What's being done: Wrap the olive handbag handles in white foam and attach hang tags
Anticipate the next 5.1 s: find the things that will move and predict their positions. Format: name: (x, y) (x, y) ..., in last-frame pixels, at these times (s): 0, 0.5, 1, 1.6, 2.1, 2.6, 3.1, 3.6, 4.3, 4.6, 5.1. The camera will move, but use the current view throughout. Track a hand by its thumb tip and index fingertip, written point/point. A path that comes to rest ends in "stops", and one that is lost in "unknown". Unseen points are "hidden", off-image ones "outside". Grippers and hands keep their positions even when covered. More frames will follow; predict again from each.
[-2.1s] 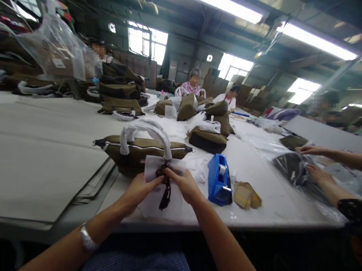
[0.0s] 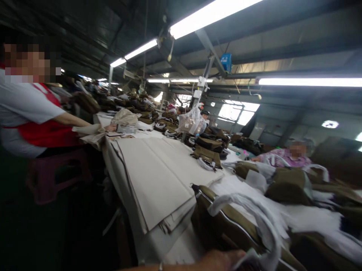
white foam sheet: (252, 264) (255, 266) (256, 263) (257, 260) outside outside outside outside outside outside outside

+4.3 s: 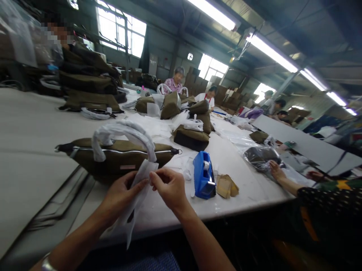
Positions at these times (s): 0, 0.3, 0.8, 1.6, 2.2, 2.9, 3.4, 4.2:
left hand: (151, 180)/(148, 175) (149, 180)/(148, 176) (148, 183)/(148, 179) (153, 179)/(150, 179) (155, 176)/(151, 175) (152, 180)/(148, 181) (147, 178)/(147, 179) (131, 205)/(128, 199)
right hand: (151, 174)/(151, 180) (150, 171)/(152, 175) (158, 172)/(156, 182) (137, 213)/(138, 205) (136, 228)/(138, 210) (140, 208)/(137, 208) (134, 213)/(133, 215) (205, 176)/(205, 172)

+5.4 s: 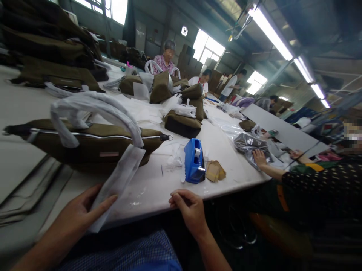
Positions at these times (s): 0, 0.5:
left hand: (117, 192)/(113, 187) (113, 203)/(112, 190)
right hand: (174, 195)/(171, 197) (109, 193)/(115, 202)

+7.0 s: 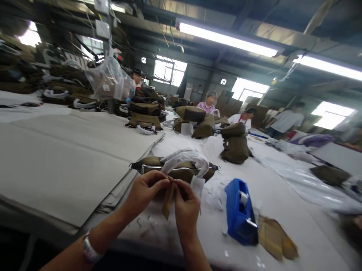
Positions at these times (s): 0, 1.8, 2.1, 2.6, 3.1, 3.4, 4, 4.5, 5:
olive handbag: (173, 170) (173, 170) (173, 170) (173, 170) (173, 170) (173, 170) (173, 170) (176, 179) (171, 172)
white foam sheet: (197, 188) (197, 188) (197, 188) (197, 188) (197, 188) (197, 188) (197, 188) (206, 204) (183, 191)
brown cardboard hang tag: (168, 200) (160, 195) (164, 190) (163, 189) (164, 190) (164, 190) (158, 200) (158, 200) (163, 180)
left hand: (170, 182)/(169, 181) (164, 182)/(166, 181) (164, 177)/(165, 176) (165, 180)/(166, 178) (165, 178)/(166, 179) (164, 178)/(166, 181) (141, 182)/(136, 176) (153, 164)/(151, 162) (171, 168)/(176, 166)
right hand: (174, 186)/(172, 182) (167, 184)/(169, 181) (168, 178)/(169, 175) (170, 180)/(171, 176) (172, 180)/(168, 178) (170, 180)/(169, 179) (215, 183)/(218, 175) (207, 168)/(214, 161) (176, 169)/(180, 157)

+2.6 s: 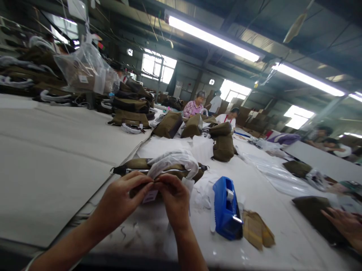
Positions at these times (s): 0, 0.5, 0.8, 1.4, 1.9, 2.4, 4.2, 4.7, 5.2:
olive handbag: (161, 172) (161, 172) (161, 172) (161, 172) (164, 186) (159, 177) (160, 174) (172, 178) (270, 149)
white foam sheet: (188, 188) (188, 188) (188, 188) (188, 188) (196, 207) (172, 195) (170, 178) stops
brown cardboard hang tag: (150, 195) (152, 196) (152, 196) (144, 206) (144, 206) (151, 184) (162, 171) (162, 171) hidden
left hand: (152, 186)/(154, 184) (152, 184)/(154, 184) (151, 184)/(153, 187) (125, 188)/(120, 182) (139, 168)/(137, 165) (159, 171)/(164, 168) (136, 169)/(136, 163) unknown
right hand: (158, 185)/(159, 181) (160, 185)/(156, 184) (158, 185)/(157, 185) (204, 184)/(207, 176) (196, 169)/(204, 162) (165, 172)/(169, 159) (186, 179)/(192, 169) (212, 187)/(201, 184) (244, 157)/(232, 159)

